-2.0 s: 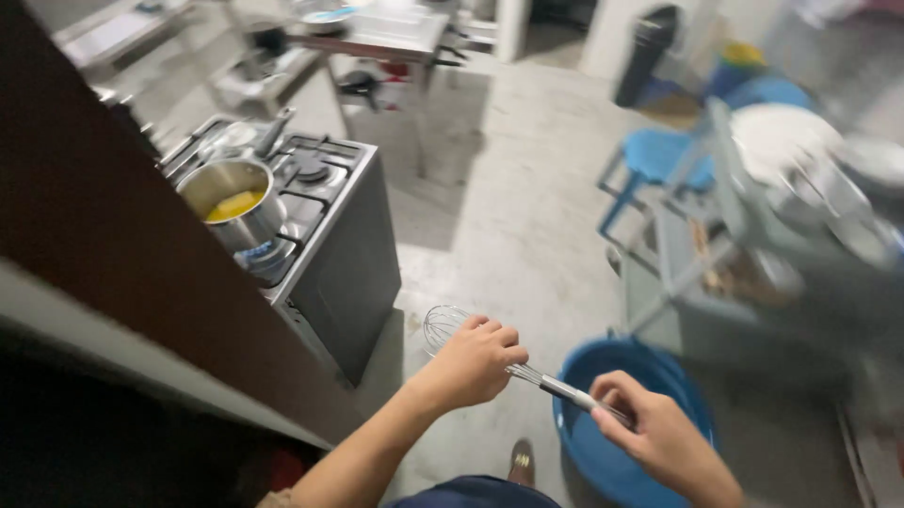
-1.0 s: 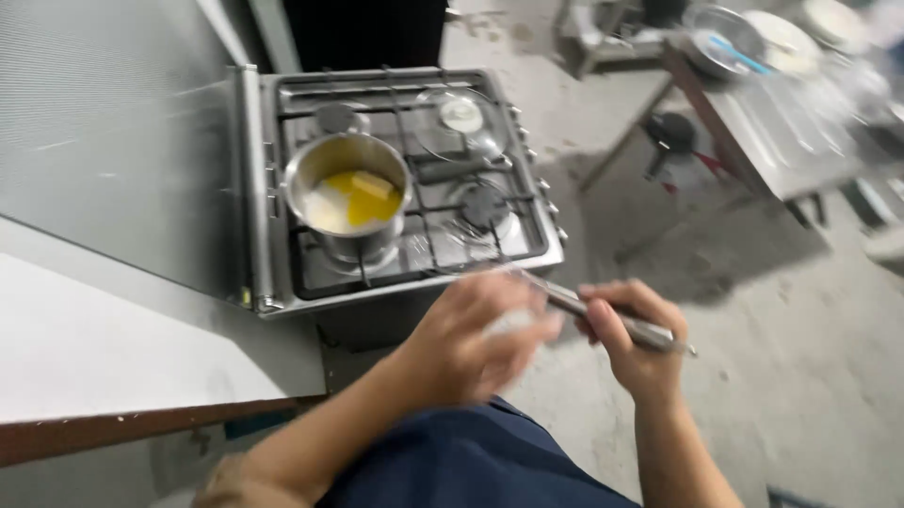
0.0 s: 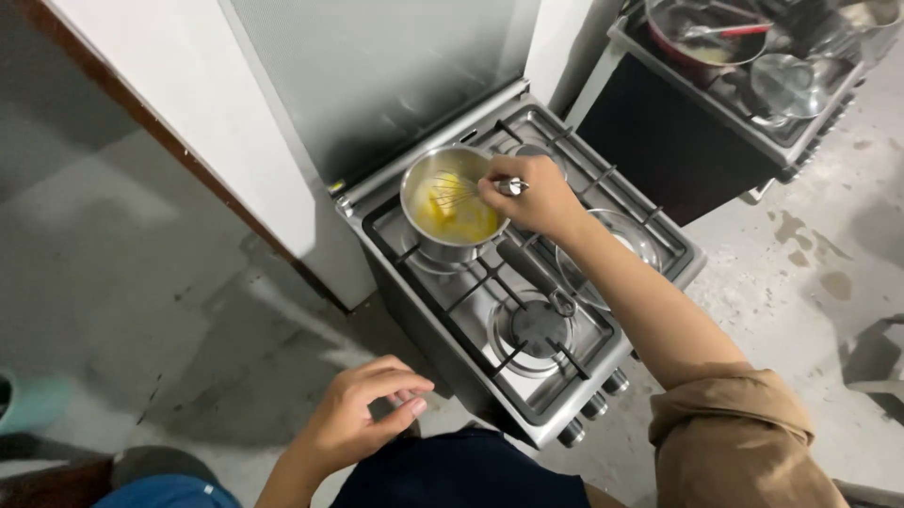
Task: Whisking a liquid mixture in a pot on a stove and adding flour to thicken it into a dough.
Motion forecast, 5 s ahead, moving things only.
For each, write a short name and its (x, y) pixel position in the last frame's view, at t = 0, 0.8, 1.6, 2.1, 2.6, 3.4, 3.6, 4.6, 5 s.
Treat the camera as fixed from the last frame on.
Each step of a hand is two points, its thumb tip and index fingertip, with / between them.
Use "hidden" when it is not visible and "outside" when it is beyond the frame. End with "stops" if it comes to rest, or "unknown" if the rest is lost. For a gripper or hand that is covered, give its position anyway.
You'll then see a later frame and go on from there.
metal balloon whisk: (477, 189) (464, 203) (467, 204) (455, 220) (441, 211) (465, 204) (456, 204) (461, 201) (476, 198)
left hand: (420, 407)/(425, 390) (391, 389)/(398, 376) (399, 392)/(406, 380) (389, 394)/(395, 382) (387, 394)/(393, 381) (372, 386)/(378, 374) (371, 384)/(377, 371) (359, 378)/(369, 363) (360, 377)/(370, 362)
right hand: (482, 185)/(492, 183) (464, 194)/(474, 192) (464, 201)/(475, 200) (455, 218)/(465, 212) (438, 210)/(451, 208) (465, 190)/(477, 189) (455, 190)/(466, 191) (462, 189)/(472, 190) (474, 186)/(484, 187)

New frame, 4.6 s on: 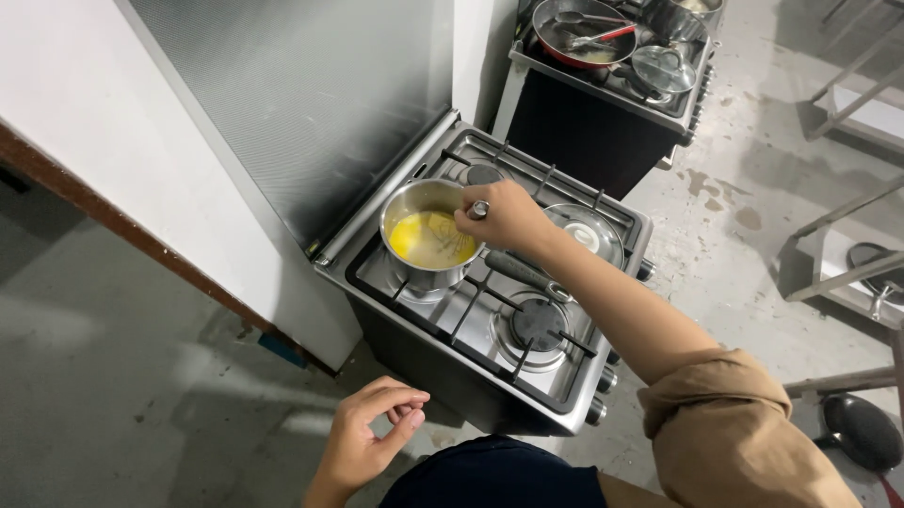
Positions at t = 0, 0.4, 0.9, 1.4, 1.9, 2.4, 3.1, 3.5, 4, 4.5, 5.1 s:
metal balloon whisk: (460, 226) (473, 220) (469, 223) (465, 220) (458, 220) (453, 216) (438, 224) (445, 220) (436, 224) (449, 233) (432, 240)
left hand: (421, 414)/(425, 397) (421, 413)/(425, 396) (418, 417)/(422, 400) (423, 415)/(428, 399) (421, 414)/(427, 398) (424, 418)/(430, 400) (420, 417)/(425, 401) (419, 418)/(425, 400) (425, 422)/(429, 405) (417, 429)/(421, 415) (403, 432)/(407, 417)
right hand: (459, 215)/(467, 214) (469, 210)/(477, 209) (464, 207)/(474, 207) (460, 210)/(467, 205) (450, 205)/(460, 203) (451, 204)/(458, 200) (439, 206)/(446, 205) (446, 207)/(454, 205) (432, 208)/(433, 201) (443, 228)/(451, 226) (426, 238)/(428, 232)

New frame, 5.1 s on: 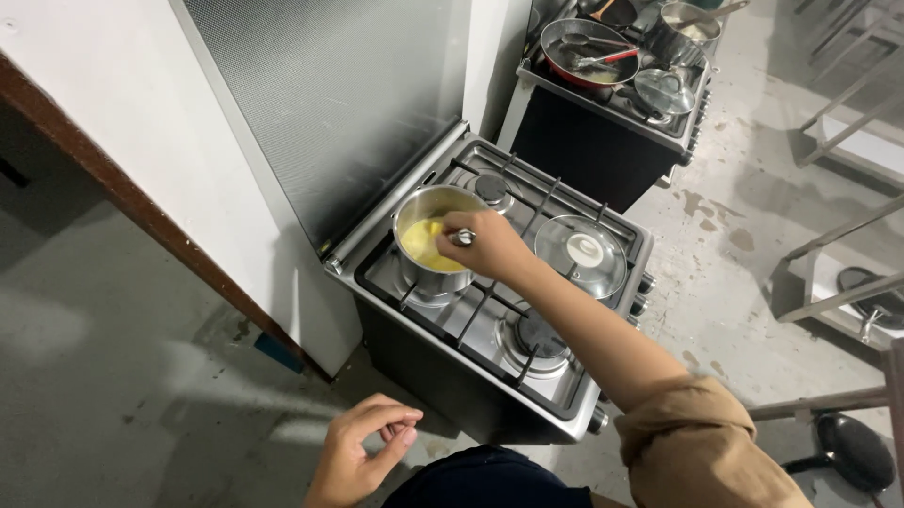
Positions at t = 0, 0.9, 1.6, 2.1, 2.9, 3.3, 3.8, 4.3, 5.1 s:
metal balloon whisk: (445, 241) (466, 234) (490, 233) (504, 234) (480, 235) (506, 214) (500, 214) (474, 218) (500, 233)
left hand: (412, 428)/(416, 413) (405, 429)/(410, 413) (563, 383)/(557, 370) (595, 318)/(581, 288) (490, 363)/(504, 352) (480, 366)/(496, 358) (444, 375)/(463, 358) (462, 340)/(442, 320) (453, 339)/(437, 320)
right hand: (439, 239)/(441, 233) (462, 224)/(465, 227) (482, 240)/(480, 229) (503, 224)/(501, 219) (484, 229)/(478, 222) (507, 199)/(515, 199) (499, 208)/(502, 204) (477, 211)/(480, 206) (500, 223)/(505, 221)

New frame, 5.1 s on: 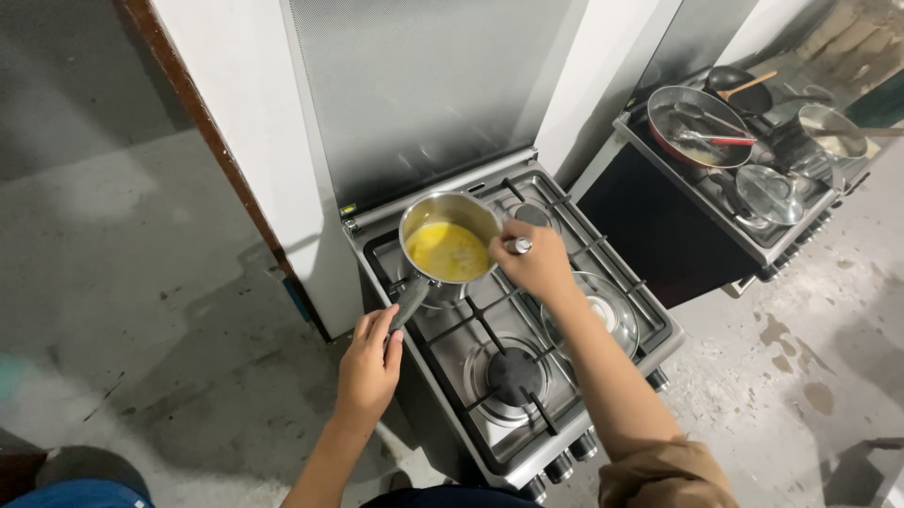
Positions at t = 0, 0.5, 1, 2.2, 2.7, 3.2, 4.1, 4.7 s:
metal balloon whisk: (492, 251) (473, 262) (487, 248) (455, 245) (457, 243) (470, 247) (470, 239) (487, 248)
left hand: (399, 330)/(394, 306) (399, 330)/(394, 305) (400, 333)/(395, 308) (400, 334)/(395, 307) (405, 335)/(397, 311) (390, 340)/(387, 323) (345, 370)/(345, 361) (521, 254)/(497, 221)
right hand: (495, 241)/(502, 242) (476, 257)/(486, 256) (489, 237)/(498, 238) (447, 242)/(458, 239) (452, 238)/(461, 234) (470, 241)/(481, 241) (468, 232)/(483, 236) (460, 250)/(458, 228)

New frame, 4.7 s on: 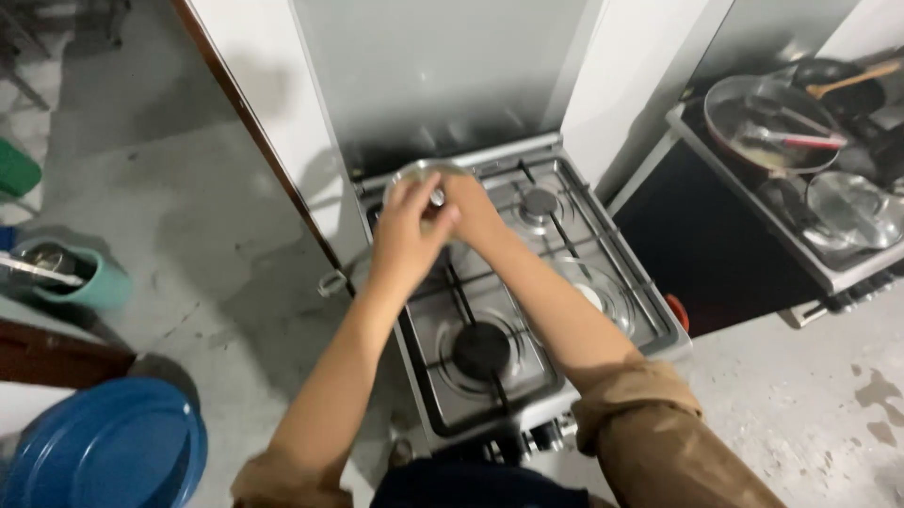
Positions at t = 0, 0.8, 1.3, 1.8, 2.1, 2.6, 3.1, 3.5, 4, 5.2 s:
metal balloon whisk: (436, 206) (423, 197) (444, 195) (442, 199) (436, 195) (467, 214) (451, 210) (439, 199) (436, 210) (414, 213)
steel saucepan with grey handle: (427, 200) (427, 200) (427, 200) (427, 200) (427, 200) (427, 200) (434, 214) stops
left hand: (455, 210)/(436, 175) (399, 173)/(396, 177) (428, 174)/(423, 177) (437, 185)/(431, 185) (440, 179)/(429, 178) (490, 214)/(481, 200) (361, 274)/(340, 242) (358, 271)/(353, 251) (359, 273)/(356, 249) (360, 281)/(357, 256)
right hand: (419, 208)/(422, 188) (672, 324)/(659, 309) (708, 350)/(693, 335) (650, 350)/(634, 331) (610, 333)/(596, 317) (467, 221)/(467, 187) (444, 198)/(453, 197) (436, 186)/(447, 189) (430, 201)/(440, 204) (405, 206)/(419, 209)

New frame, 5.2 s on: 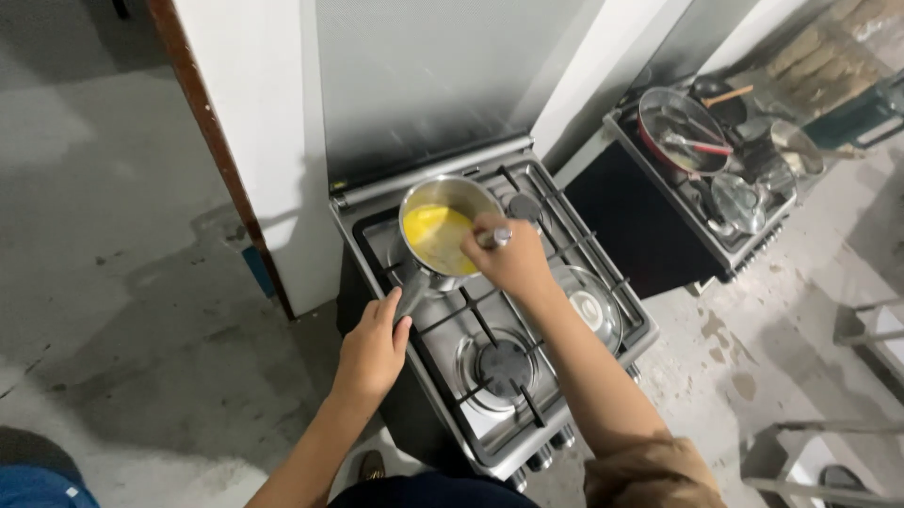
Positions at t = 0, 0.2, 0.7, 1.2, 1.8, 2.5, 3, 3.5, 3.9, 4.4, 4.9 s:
right hand: (464, 238)/(475, 240) (471, 223)/(480, 222) (481, 232)/(487, 235) (471, 235)/(481, 241) (473, 242)/(477, 242) (481, 234)/(495, 237) (448, 221)/(459, 227) (473, 236)/(485, 242) (476, 241)/(488, 242) (474, 240)/(483, 243) (461, 242)/(472, 242)

